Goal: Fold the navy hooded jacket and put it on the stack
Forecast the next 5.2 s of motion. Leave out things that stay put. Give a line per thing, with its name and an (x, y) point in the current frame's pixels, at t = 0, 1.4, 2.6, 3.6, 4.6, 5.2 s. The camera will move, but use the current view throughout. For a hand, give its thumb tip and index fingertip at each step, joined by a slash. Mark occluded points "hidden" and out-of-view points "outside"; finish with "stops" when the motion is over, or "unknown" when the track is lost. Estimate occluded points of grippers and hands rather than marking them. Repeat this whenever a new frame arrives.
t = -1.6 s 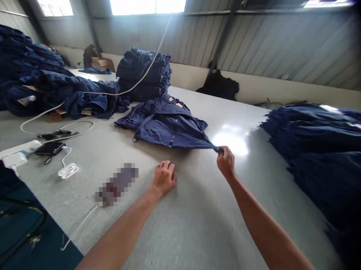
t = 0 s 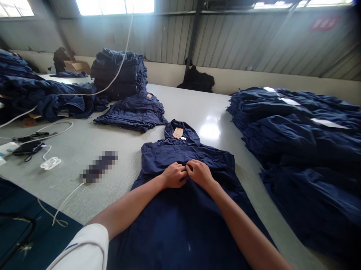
navy hooded jacket: (185, 199) (186, 194) (186, 195) (185, 179) (190, 166) (190, 167)
left hand: (188, 177)/(186, 176) (172, 155)/(169, 145) (155, 144)/(146, 137) (152, 148)/(151, 142) unknown
right hand: (188, 165)/(188, 168) (210, 158)/(212, 152) (218, 161)/(227, 162) (224, 165)/(224, 160) (260, 211)/(249, 199) (209, 184)/(213, 187)

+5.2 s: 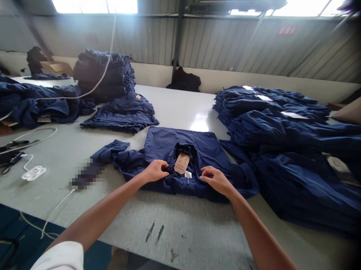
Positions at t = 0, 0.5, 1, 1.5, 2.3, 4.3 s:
navy hooded jacket: (182, 163) (182, 167) (181, 167) (172, 164) (168, 174) (175, 181)
left hand: (171, 174)/(168, 170) (165, 159)/(162, 176) (166, 165)/(167, 158) (166, 167)/(167, 165) (170, 175)/(168, 178) unknown
right hand: (200, 176)/(203, 179) (215, 181)/(199, 182) (243, 171)/(244, 175) (235, 164)/(240, 166) unknown

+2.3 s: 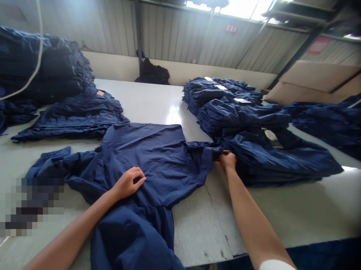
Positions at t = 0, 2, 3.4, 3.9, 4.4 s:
navy hooded jacket: (144, 176) (152, 182) (153, 178) (151, 179) (157, 179)

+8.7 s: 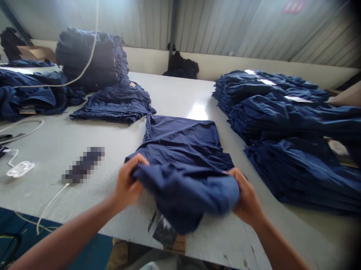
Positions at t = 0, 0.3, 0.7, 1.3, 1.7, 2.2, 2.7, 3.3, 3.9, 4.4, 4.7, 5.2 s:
navy hooded jacket: (182, 165) (182, 158) (184, 157) (186, 153) (184, 153) (184, 151) (185, 154) (184, 156) (184, 157) (182, 158) (183, 155) (182, 154)
left hand: (150, 169)/(147, 170) (154, 153)/(156, 148) (162, 151)/(167, 149) (163, 143)/(168, 148) (158, 143)/(174, 131) (154, 152)/(159, 149) (170, 174)/(176, 171) (167, 160)/(174, 159) (174, 151)/(173, 152) (171, 146)/(168, 148) (170, 135)/(167, 139) (183, 157)/(185, 151)

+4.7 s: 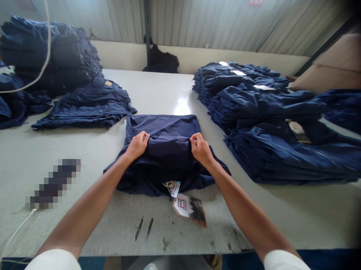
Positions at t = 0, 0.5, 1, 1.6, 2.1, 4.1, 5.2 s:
navy hooded jacket: (166, 154) (165, 154) (165, 154) (162, 170) (163, 163) (160, 195) (166, 187)
left hand: (150, 135)/(149, 140) (166, 157)/(168, 150) (164, 175)/(164, 153) (135, 127)/(130, 128) (133, 112)/(129, 113) unknown
right hand: (191, 140)/(190, 141) (171, 161)/(170, 149) (171, 179)/(169, 154) (191, 130)/(193, 131) (191, 117)/(196, 115) (244, 181)/(237, 179) (173, 156)/(167, 150)

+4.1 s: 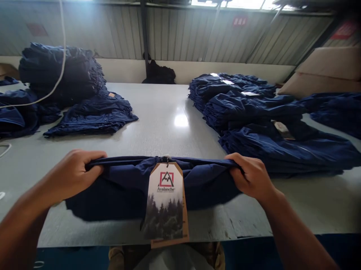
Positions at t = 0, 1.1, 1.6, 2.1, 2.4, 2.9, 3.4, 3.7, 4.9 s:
navy hooded jacket: (161, 184) (167, 182) (166, 181) stops
right hand: (228, 166)/(223, 165) (171, 154)/(166, 149) (176, 143)/(174, 144) (174, 164)/(166, 159) (172, 171)/(164, 167) (170, 172)/(163, 167) (169, 170)/(162, 164) stops

